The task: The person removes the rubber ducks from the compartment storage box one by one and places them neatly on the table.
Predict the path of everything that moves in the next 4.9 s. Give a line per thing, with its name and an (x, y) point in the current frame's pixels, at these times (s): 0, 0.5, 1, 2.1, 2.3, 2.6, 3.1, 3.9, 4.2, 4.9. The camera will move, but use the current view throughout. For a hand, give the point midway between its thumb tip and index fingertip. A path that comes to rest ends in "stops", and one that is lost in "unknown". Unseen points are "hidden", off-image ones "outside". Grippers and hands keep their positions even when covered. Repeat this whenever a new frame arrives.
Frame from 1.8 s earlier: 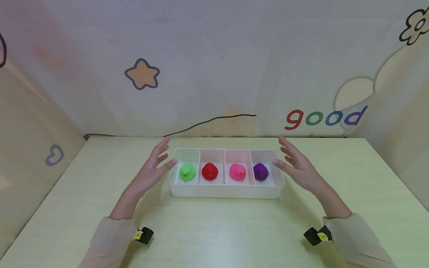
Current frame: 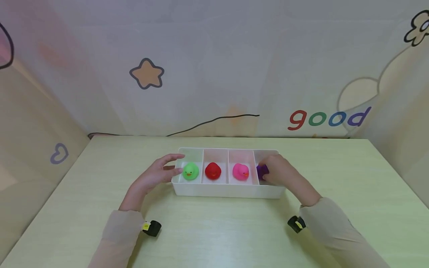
purple rubber duck: (263, 172) (261, 171) (264, 163) (299, 146) (308, 146) (317, 147) (325, 149) (325, 155) stops
right hand: (260, 172) (260, 170) (262, 163) (299, 144) (307, 143) (316, 143) (323, 144) (322, 150) stops

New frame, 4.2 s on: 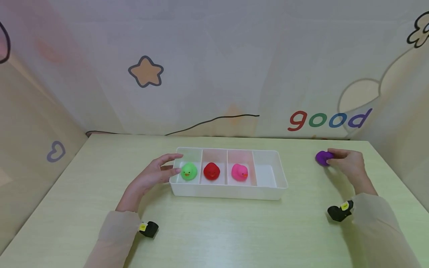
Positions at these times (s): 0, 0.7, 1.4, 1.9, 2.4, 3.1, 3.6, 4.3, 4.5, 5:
right hand: (322, 153) (323, 153) (316, 146) (299, 147) (277, 151) (255, 157) (242, 164) (237, 174) stops

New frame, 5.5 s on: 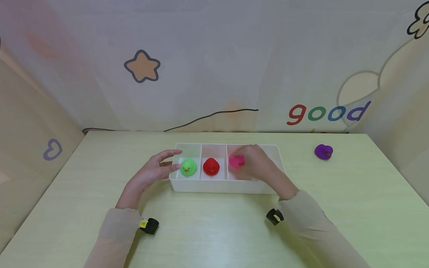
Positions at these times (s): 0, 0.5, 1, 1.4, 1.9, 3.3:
pink rubber duck: (237, 161) (239, 157) (247, 154) (254, 153) (270, 151) (318, 148)
right hand: (235, 162) (238, 156) (247, 152) (255, 151) (270, 149) (314, 145)

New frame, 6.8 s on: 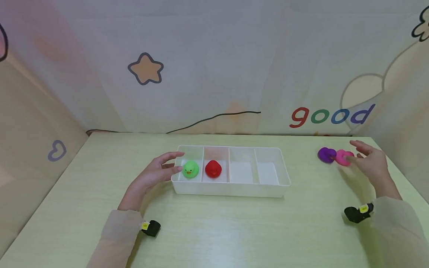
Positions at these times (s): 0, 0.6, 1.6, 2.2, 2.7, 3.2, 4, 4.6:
right hand: (338, 145) (329, 142) (294, 149) (267, 152) (247, 155) (228, 155) (212, 162) (214, 167)

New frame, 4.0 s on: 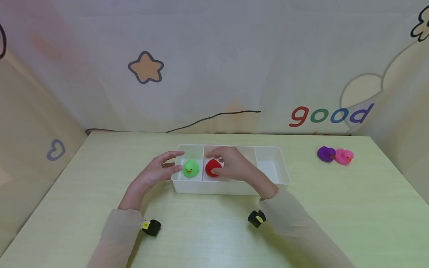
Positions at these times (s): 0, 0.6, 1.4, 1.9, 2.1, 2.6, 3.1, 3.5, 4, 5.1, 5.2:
red rubber duck: (213, 168) (211, 168) (211, 166) (218, 156) (223, 155) (237, 150) (255, 150) (271, 152) (286, 152) (322, 156) (324, 156)
right hand: (212, 162) (214, 167) (211, 167) (221, 156) (225, 154) (240, 149) (258, 149) (273, 149) (287, 149) (321, 151) (322, 151)

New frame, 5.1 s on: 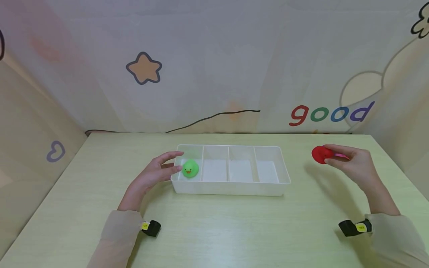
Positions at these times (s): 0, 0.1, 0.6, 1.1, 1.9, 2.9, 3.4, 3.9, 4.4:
red rubber duck: (322, 155) (324, 155) (330, 159) (333, 164) stops
right hand: (321, 150) (322, 150) (328, 155) (331, 159) (336, 164) (334, 162) (323, 155) (305, 154) (282, 152)

